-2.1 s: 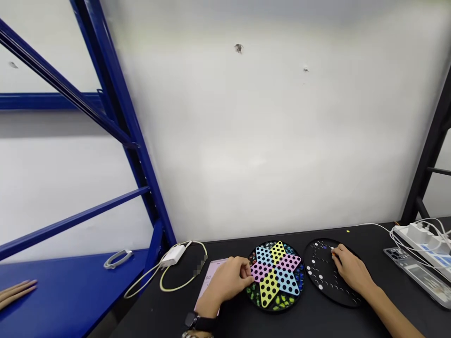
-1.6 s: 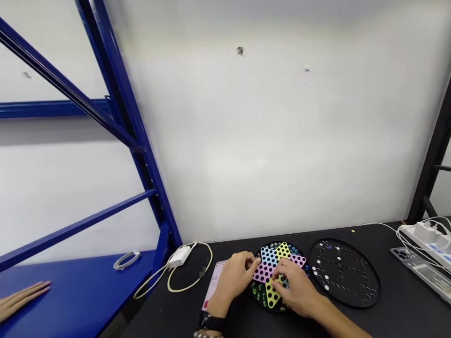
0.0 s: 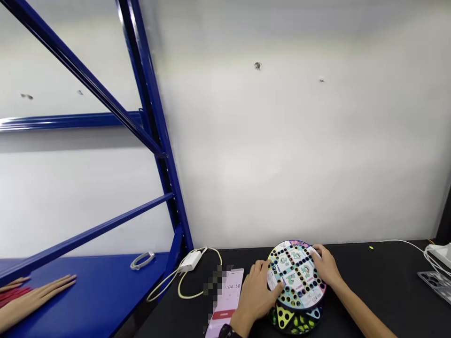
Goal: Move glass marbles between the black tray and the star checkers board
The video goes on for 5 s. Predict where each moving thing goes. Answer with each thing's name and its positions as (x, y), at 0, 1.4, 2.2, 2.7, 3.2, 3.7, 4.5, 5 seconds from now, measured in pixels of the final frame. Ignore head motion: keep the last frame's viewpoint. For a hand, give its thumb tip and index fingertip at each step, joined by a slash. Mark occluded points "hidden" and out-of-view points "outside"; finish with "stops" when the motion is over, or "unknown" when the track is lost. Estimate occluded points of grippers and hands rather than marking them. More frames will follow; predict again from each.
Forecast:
star checkers board: (296, 315) (296, 315) (296, 315) (296, 315) (309, 278) (305, 286) (300, 292) (299, 287)
round black tray with printed back: (297, 274) (301, 285) (301, 281) (349, 237) (354, 264) (358, 269) stops
left hand: (279, 280)/(271, 261) (283, 275)/(279, 259) (282, 269)/(281, 253) (273, 265)/(276, 260) (275, 278)/(280, 261) (278, 275)/(279, 267) (277, 272)/(275, 286) (271, 257)/(271, 275)
right hand: (313, 252)/(310, 254) (310, 272)/(309, 257) (314, 268)/(315, 251) (357, 233)/(354, 229) (344, 277)/(334, 266) (316, 280)/(313, 277) (311, 283)/(309, 283) (319, 258)/(314, 274)

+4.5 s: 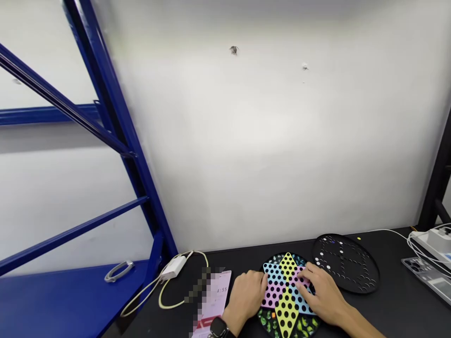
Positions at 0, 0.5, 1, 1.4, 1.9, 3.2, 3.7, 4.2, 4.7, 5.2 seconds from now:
star checkers board: (287, 294) (286, 289) (286, 289) (289, 293) (287, 289) (283, 277) (286, 274) stops
handful of red marbles: hidden hidden (308, 298) (336, 289) (371, 277) stops
handful of green marbles: (268, 321) (268, 321) hidden hidden hidden hidden (295, 290) (314, 287) (333, 284) (354, 280)
left hand: (265, 273)/(264, 287) (258, 259)/(259, 278) (314, 304)/(309, 287) (309, 336)/(291, 276) outside/(285, 276) (258, 269)/(257, 278) (281, 269)/(284, 286) (283, 279)/(284, 271) (260, 273)/(260, 279) (290, 282)/(292, 287)
right hand: (299, 282)/(298, 282) (306, 257)/(302, 273) (296, 266)/(300, 293) (333, 251)/(338, 259) (300, 292)/(297, 267) (301, 285)/(299, 274) (296, 265)/(289, 285) unknown

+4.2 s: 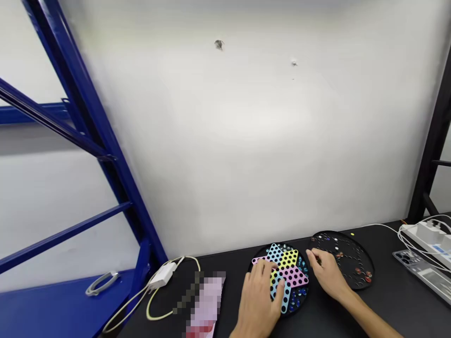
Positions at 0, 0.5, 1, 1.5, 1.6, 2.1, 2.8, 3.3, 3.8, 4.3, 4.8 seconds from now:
handful of green marbles: (304, 293) (324, 289) (349, 284) stops
handful of yellow-green marbles: (267, 305) (267, 305) (267, 305) (267, 305) (267, 305) (267, 305) hidden hidden hidden (300, 295) (307, 293)
left hand: (277, 281)/(279, 273) (254, 276)/(254, 282) (285, 284)/(287, 289) (280, 312)/(273, 280) (279, 321)/(273, 282) (258, 296)/(253, 284) (252, 272)/(254, 272) (253, 276)/(253, 285) (254, 273)/(252, 285) (299, 298)/(300, 300) (254, 275)/(255, 276)

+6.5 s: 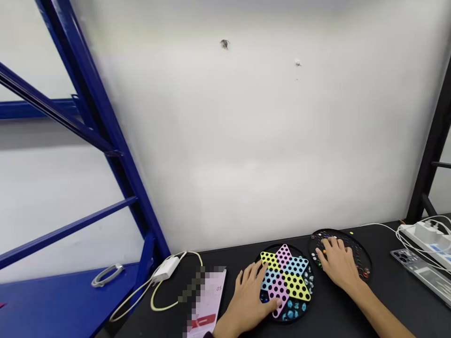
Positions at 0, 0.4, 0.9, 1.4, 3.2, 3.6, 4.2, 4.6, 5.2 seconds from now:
star checkers board: (282, 282) (279, 273) (280, 280) (283, 280) (283, 280) (283, 275) (280, 271) (283, 279) (286, 280)
handful of yellow-green marbles: (324, 269) (331, 261) (331, 261) (331, 261) (331, 261) hidden hidden hidden hidden
handful of dark blue marbles: (264, 297) (264, 297) hidden hidden (301, 273) (323, 267) (348, 261) (348, 261) hidden
left hand: (279, 301)/(269, 265) (263, 281)/(256, 267) (258, 271)/(257, 269) (259, 272)/(257, 284) (308, 309)/(303, 272) (286, 317)/(287, 291) (256, 281)/(253, 278) (259, 280)/(258, 272) (265, 280)/(262, 286)
right hand: (319, 249)/(320, 245) (291, 285)/(288, 275) (288, 295)/(289, 290) (289, 291)/(291, 290) (292, 258)/(304, 279) (333, 246)/(335, 252) (293, 283)/(294, 279) (287, 296)/(291, 302) (287, 297)/(292, 304)

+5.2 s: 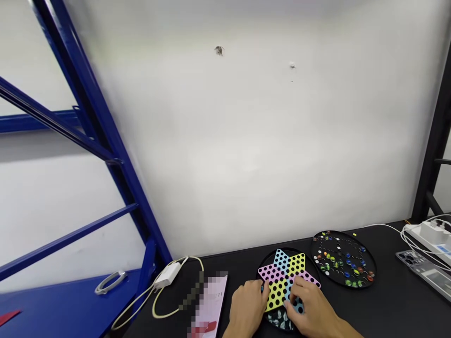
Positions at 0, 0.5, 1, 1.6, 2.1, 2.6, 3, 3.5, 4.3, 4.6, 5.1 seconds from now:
star checkers board: (286, 286) (286, 286) (286, 286) (286, 286) (286, 286) (286, 286) (287, 285) (278, 268) (280, 284) stops
handful of light blue marbles: hidden hidden (295, 300) (309, 291) (304, 296) (323, 280) (334, 271) (344, 262) hidden hidden hidden
handful of clear white marbles: (280, 320) (280, 320) (280, 320) (280, 320) (280, 320) (280, 320) (280, 320) (280, 320) hidden hidden (300, 308)
left hand: (266, 285)/(264, 291) (256, 267)/(259, 281) (307, 304)/(305, 294) (266, 283)/(265, 291) (270, 273)/(271, 288) (294, 296)/(285, 275) (295, 325)/(285, 278) (260, 291)/(254, 277) (256, 277)/(256, 288) (252, 267)/(252, 286) (302, 304)/(301, 298)
right hand: (289, 302)/(294, 310) (289, 284)/(302, 298) unknown

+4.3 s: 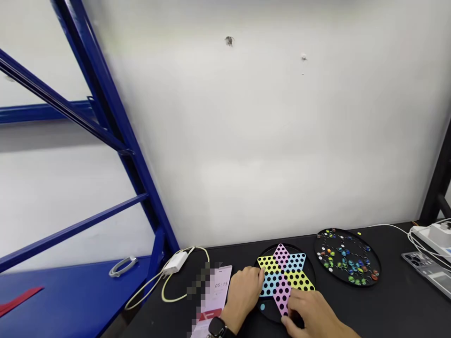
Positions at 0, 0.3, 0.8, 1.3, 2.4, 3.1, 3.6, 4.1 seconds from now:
left hand: (259, 269)/(258, 279) (256, 259)/(255, 278) (304, 297)/(303, 291) (306, 305)/(291, 283) (313, 320)/(299, 318) (302, 324)/(299, 319) stops
right hand: (286, 318)/(293, 324) (288, 290)/(303, 306) (296, 269)/(290, 286) (290, 271)/(291, 291) (299, 289)/(290, 278) (333, 246)/(332, 247) (344, 251)/(342, 249) (352, 234)/(354, 236)

